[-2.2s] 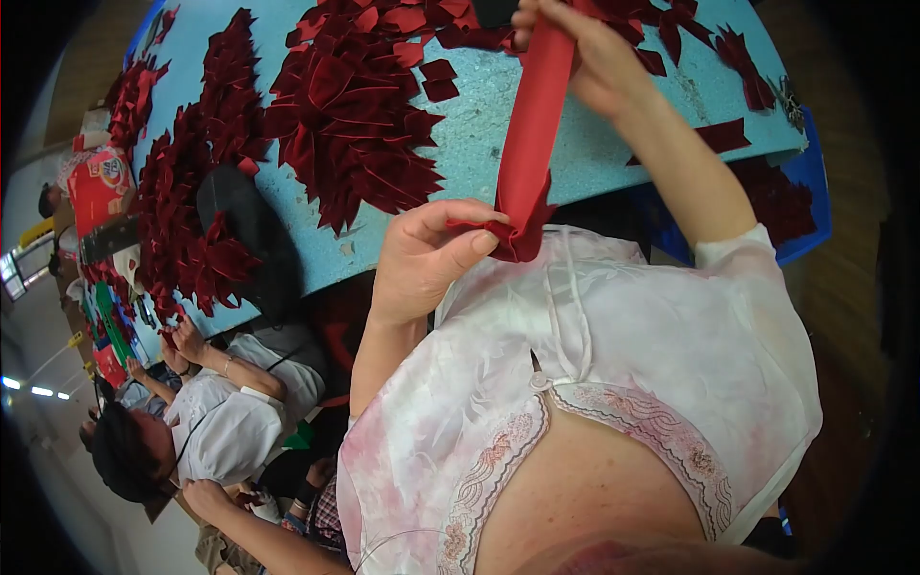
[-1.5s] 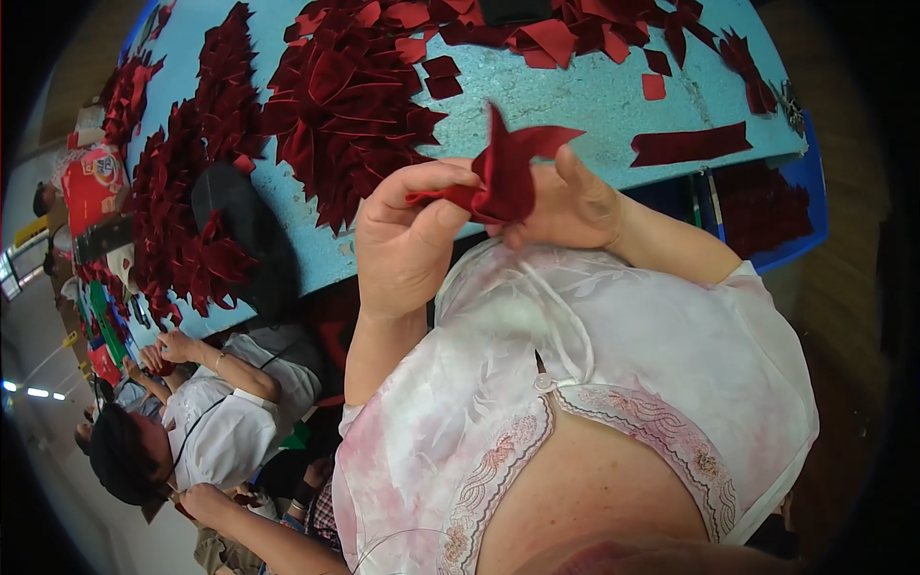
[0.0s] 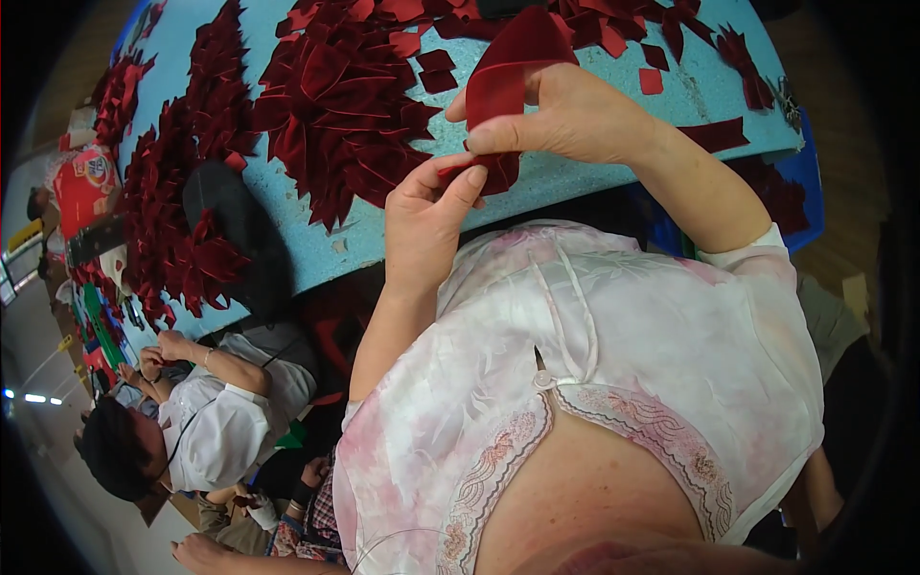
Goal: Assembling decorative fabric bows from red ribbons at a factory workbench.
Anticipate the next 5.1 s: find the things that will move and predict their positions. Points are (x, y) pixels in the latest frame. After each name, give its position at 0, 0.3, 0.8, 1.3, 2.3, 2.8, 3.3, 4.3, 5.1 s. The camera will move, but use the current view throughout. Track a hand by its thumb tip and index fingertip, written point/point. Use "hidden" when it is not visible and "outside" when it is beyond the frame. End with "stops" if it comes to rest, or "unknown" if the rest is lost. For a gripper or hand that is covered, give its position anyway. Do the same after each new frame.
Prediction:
dark red velvet ribbon: (500, 108) (493, 126) (496, 125) (500, 125) (489, 130) (511, 84) (499, 118) (482, 123) (468, 127)
left hand: (481, 173)/(478, 156) (476, 166)/(478, 150) (484, 163)/(483, 147) (491, 160)/(490, 145) (491, 84)/(493, 71) (502, 248)/(519, 238) (503, 166)/(477, 152) (495, 206)/(481, 159) (457, 181)/(448, 156)
right hand: (474, 136)/(469, 120) (499, 164)/(481, 137) (507, 166)/(481, 134) (507, 152)/(484, 125) (512, 163)/(492, 133) (529, 78)/(511, 39) (512, 102)/(500, 67) (498, 107)/(486, 76) (488, 121)/(475, 94)

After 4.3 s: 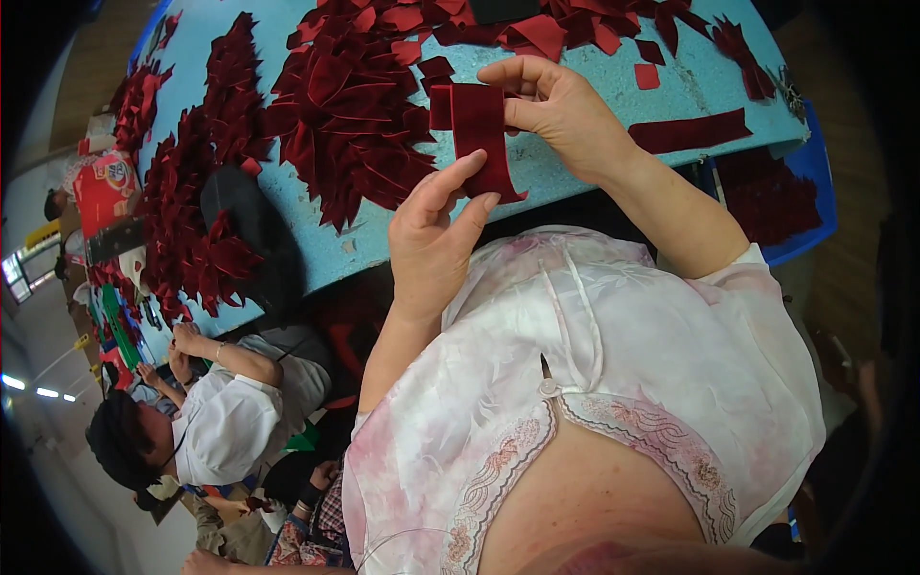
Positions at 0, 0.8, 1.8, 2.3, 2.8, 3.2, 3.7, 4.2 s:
dark red velvet ribbon: (477, 124) (462, 128) (469, 133) (469, 132) (447, 128) (438, 128) (447, 131) (437, 125)
left hand: (493, 204)/(477, 159) (453, 179)/(443, 155) (460, 177)/(451, 154) (480, 194)/(474, 156) (440, 176)/(434, 153) (429, 172)/(421, 153) (458, 192)/(448, 159) (440, 168)/(437, 154)
right hand: (491, 108)/(480, 80) (482, 122)/(470, 97) (483, 117)/(470, 92) (481, 117)/(468, 93) (470, 120)/(457, 96) (462, 122)/(450, 96) stops

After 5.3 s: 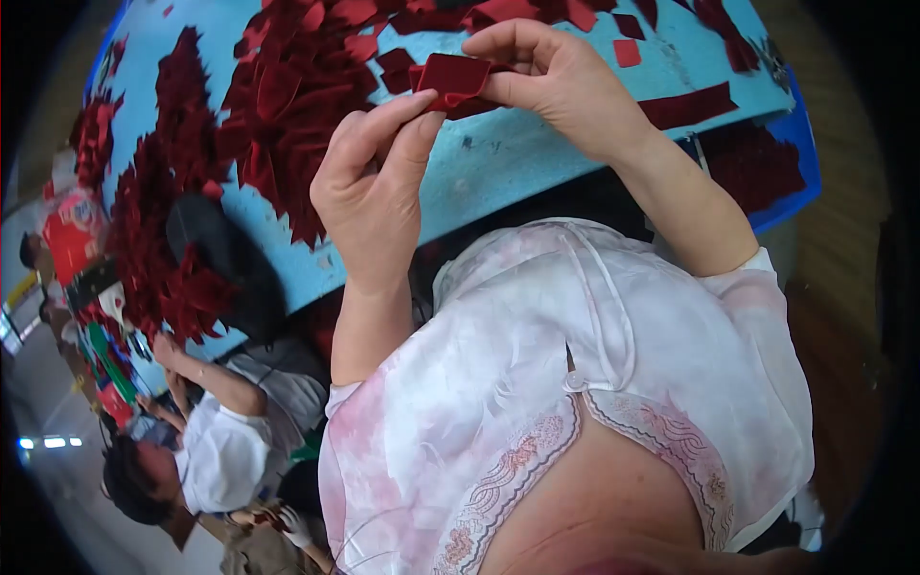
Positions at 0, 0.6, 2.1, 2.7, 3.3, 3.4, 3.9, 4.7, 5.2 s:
dark red velvet ribbon: (454, 79) (420, 114) (432, 160) (410, 147) (408, 139) (410, 140) (405, 135) (415, 141) (418, 145)
left hand: (431, 120)/(416, 96) (417, 168)/(415, 146) (447, 194)/(447, 184) (403, 172)/(392, 156) (406, 162)/(393, 144) (407, 161)/(393, 143) (402, 155)/(394, 139) (403, 155)/(395, 136) (410, 164)/(399, 140)
right hand: (483, 81)/(464, 51) (451, 98)/(429, 76) (454, 134)/(429, 115) (439, 144)/(419, 117) (431, 142)/(415, 113) (432, 142)/(417, 112) (436, 138)/(419, 110) (439, 141)/(424, 115) (444, 143)/(422, 120)

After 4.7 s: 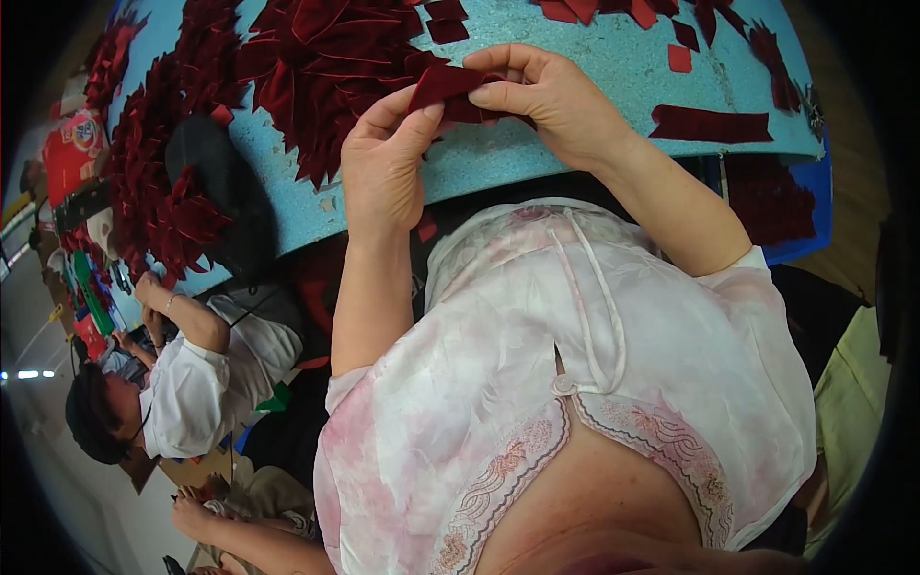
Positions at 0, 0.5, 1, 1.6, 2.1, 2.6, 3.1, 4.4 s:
dark red velvet ribbon: (450, 91) (452, 95) (453, 97) (461, 99) (469, 104) (471, 104) (459, 91) (456, 82)
right hand: (477, 94)/(463, 66) (481, 97)/(461, 71) (489, 104)/(460, 72) (484, 104)/(460, 74) (489, 113)/(462, 86) (489, 114)/(464, 88) (490, 99)/(492, 86) (501, 85)/(487, 82)

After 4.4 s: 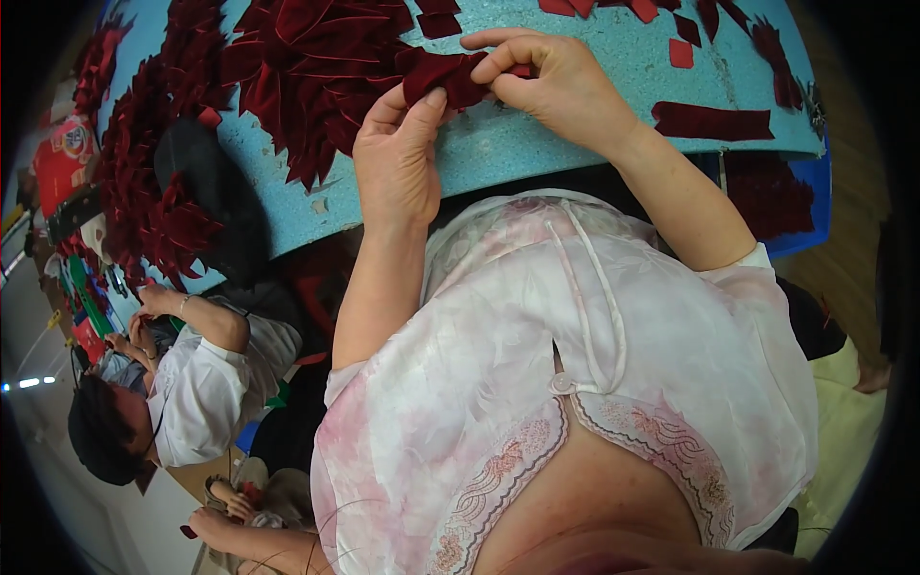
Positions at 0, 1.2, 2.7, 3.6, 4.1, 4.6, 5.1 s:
dark red velvet ribbon: (448, 79) (456, 80) (468, 81) (469, 80) (475, 90) (486, 86) (486, 82)
left hand: (439, 91)/(428, 74) (452, 99)/(440, 81) (464, 93)/(451, 75) (469, 98)/(456, 79) (477, 105)/(459, 86) (488, 100)/(474, 79) (481, 94)/(475, 83)
right hand: (495, 81)/(480, 78) (488, 93)/(475, 83) (496, 97)/(487, 85) (496, 99)/(484, 82) (503, 106)/(497, 95) (518, 100)/(512, 92) (516, 89)/(503, 84)

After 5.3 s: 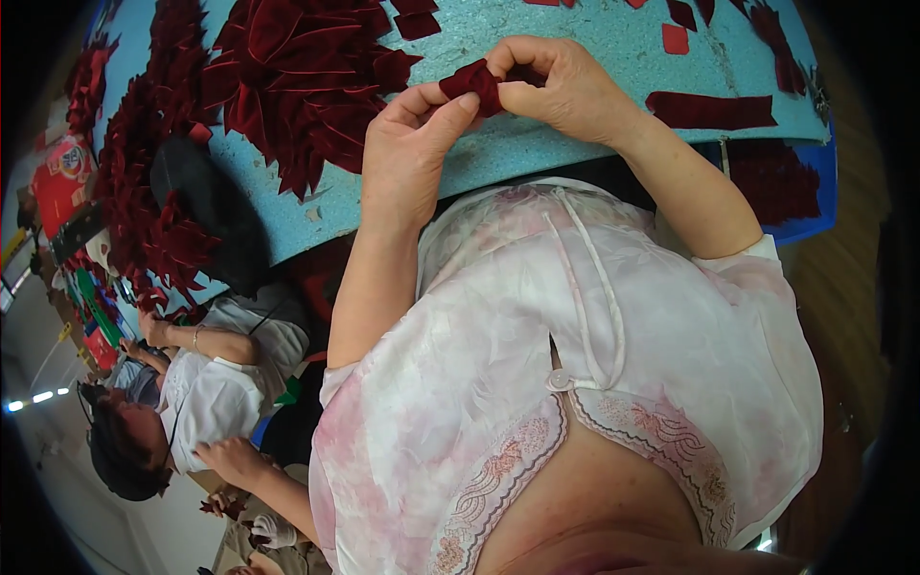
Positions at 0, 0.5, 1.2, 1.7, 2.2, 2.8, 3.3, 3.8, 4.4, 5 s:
left hand: (469, 99)/(464, 88) (472, 102)/(466, 80) (464, 105)/(453, 86) (449, 93)/(448, 74) (466, 103)/(458, 83) (460, 110)/(456, 93) (466, 105)/(471, 97) (461, 98)/(459, 94) (472, 107)/(467, 89) (481, 115)/(473, 94)
right hand: (503, 91)/(495, 87) (514, 90)/(510, 89) (497, 81)/(488, 81) (499, 77)/(490, 80) (497, 81)/(480, 74) (496, 86)/(479, 74) (498, 91)/(478, 79) (492, 100)/(477, 84) (496, 106)/(477, 87) (505, 111)/(486, 91)

